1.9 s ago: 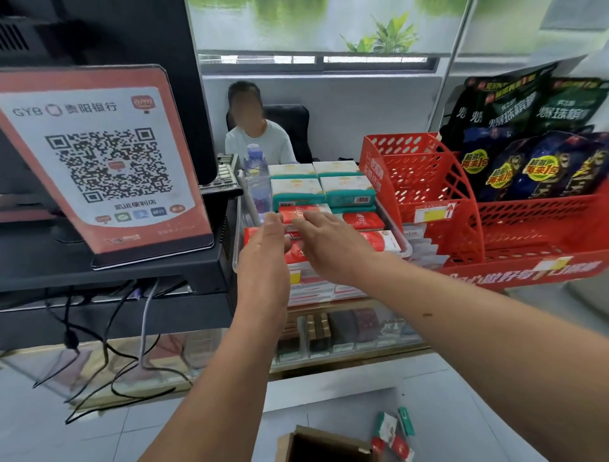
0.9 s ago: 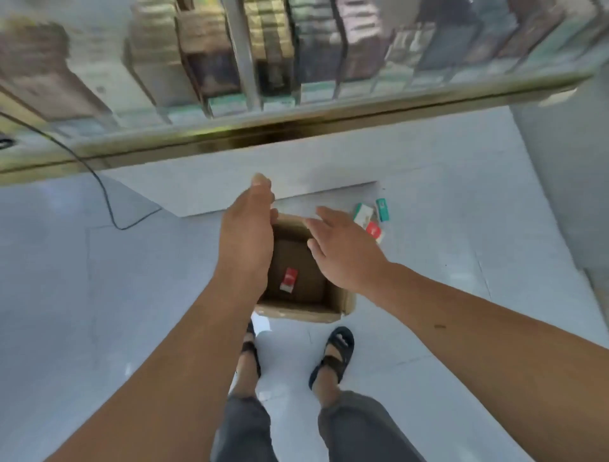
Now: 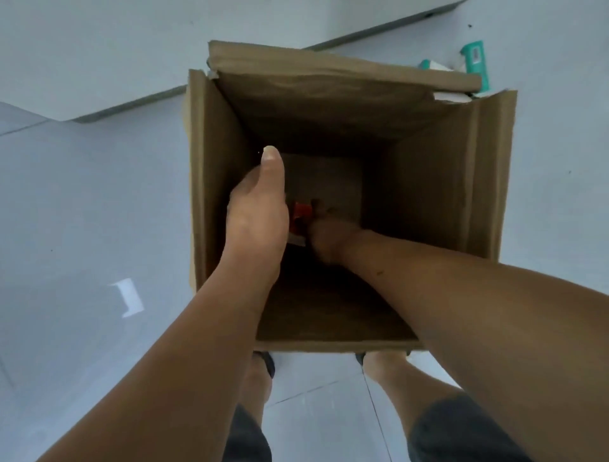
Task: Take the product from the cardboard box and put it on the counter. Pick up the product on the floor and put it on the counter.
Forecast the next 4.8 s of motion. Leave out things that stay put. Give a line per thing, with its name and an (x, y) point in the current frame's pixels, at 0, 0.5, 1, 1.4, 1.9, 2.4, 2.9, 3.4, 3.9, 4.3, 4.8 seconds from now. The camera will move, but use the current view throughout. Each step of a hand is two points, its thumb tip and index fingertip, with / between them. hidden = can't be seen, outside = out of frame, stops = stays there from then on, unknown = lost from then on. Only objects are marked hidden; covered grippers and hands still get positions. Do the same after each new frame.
red and white tissue pack: (300, 221) (311, 217) (350, 203) hidden hidden hidden hidden hidden hidden hidden hidden

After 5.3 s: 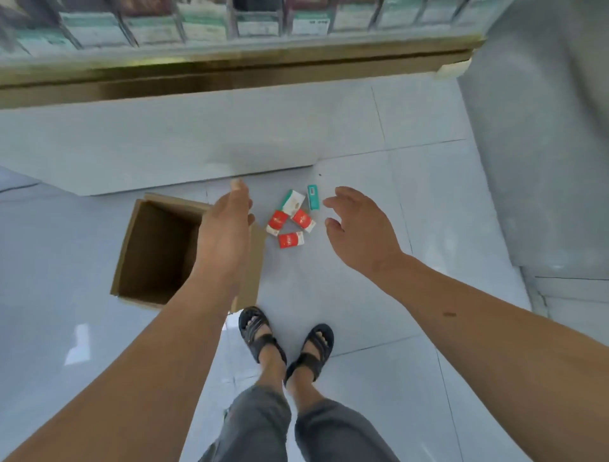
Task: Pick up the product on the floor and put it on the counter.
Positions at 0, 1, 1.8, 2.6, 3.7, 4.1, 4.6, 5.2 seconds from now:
red and white tissue pack: (304, 220) (302, 220) (298, 215) (302, 193) hidden hidden hidden hidden
left hand: (237, 183)/(253, 192) (278, 224)/(282, 228) (246, 215)/(251, 217) (288, 206)/(297, 208) unknown
right hand: (334, 217)/(330, 205) (307, 227)/(305, 219) (298, 219)/(299, 209) (300, 205)/(296, 184) unknown

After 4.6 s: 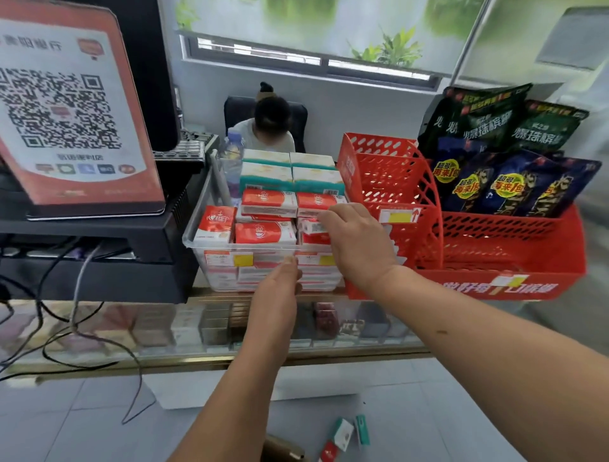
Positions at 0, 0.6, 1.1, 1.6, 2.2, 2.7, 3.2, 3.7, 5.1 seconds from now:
red and white tissue pack: (317, 231) (331, 223) stops
teal and white tissue pack: (362, 430) (362, 430) (362, 430) (362, 430) (361, 418) (356, 424) (373, 382) (390, 294) (263, 141)
left hand: (287, 252)/(308, 261) (337, 291)/(356, 300) (380, 397)/(389, 404) (339, 409)/(341, 411) (331, 404)/(335, 404) (336, 396)/(341, 398) (324, 363)/(337, 370) (331, 276)/(351, 272) (229, 142)/(248, 143)
right hand: (327, 237)/(325, 224) (373, 311)/(366, 287) (433, 419)/(423, 405) (379, 447)/(377, 438) (357, 437)/(355, 413) (361, 411)/(370, 416) (390, 374)/(390, 365) (383, 306)/(408, 262) (260, 166)/(251, 113)

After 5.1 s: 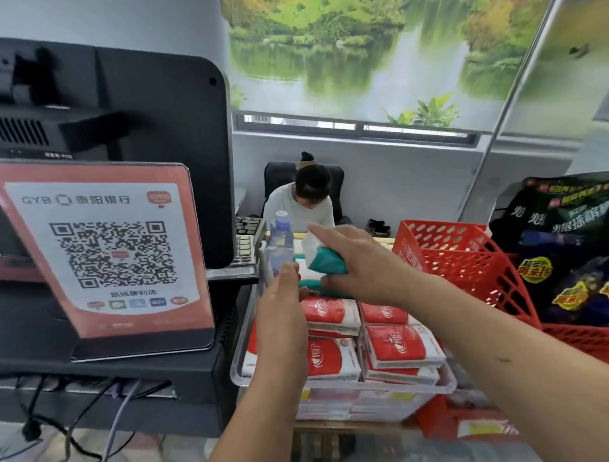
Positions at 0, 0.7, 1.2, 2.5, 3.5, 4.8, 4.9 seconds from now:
teal and white tissue pack: (324, 253) (305, 241) (318, 240) stops
left hand: (288, 261)/(309, 261) (285, 247)/(303, 248) (287, 264)/(307, 265) outside outside outside outside
right hand: (318, 278)/(309, 221) (307, 253)/(293, 224) (328, 266)/(317, 242) outside outside outside outside

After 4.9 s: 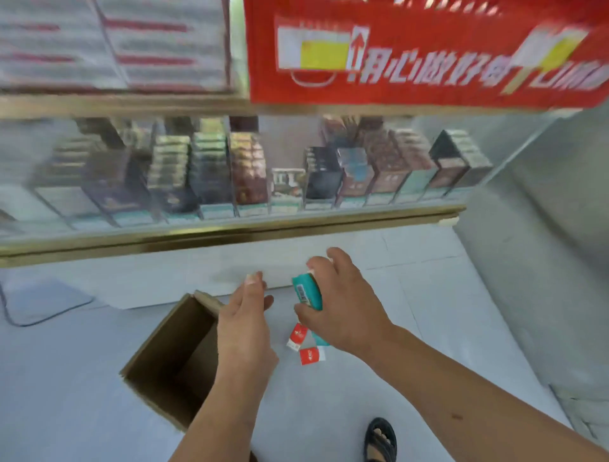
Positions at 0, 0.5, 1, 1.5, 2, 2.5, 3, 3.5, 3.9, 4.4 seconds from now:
teal and white tissue pack: (309, 300) outside hidden outside outside outside outside outside outside hidden
left hand: (247, 276)/(258, 270) outside unknown
right hand: (293, 308)/(305, 267) outside unknown

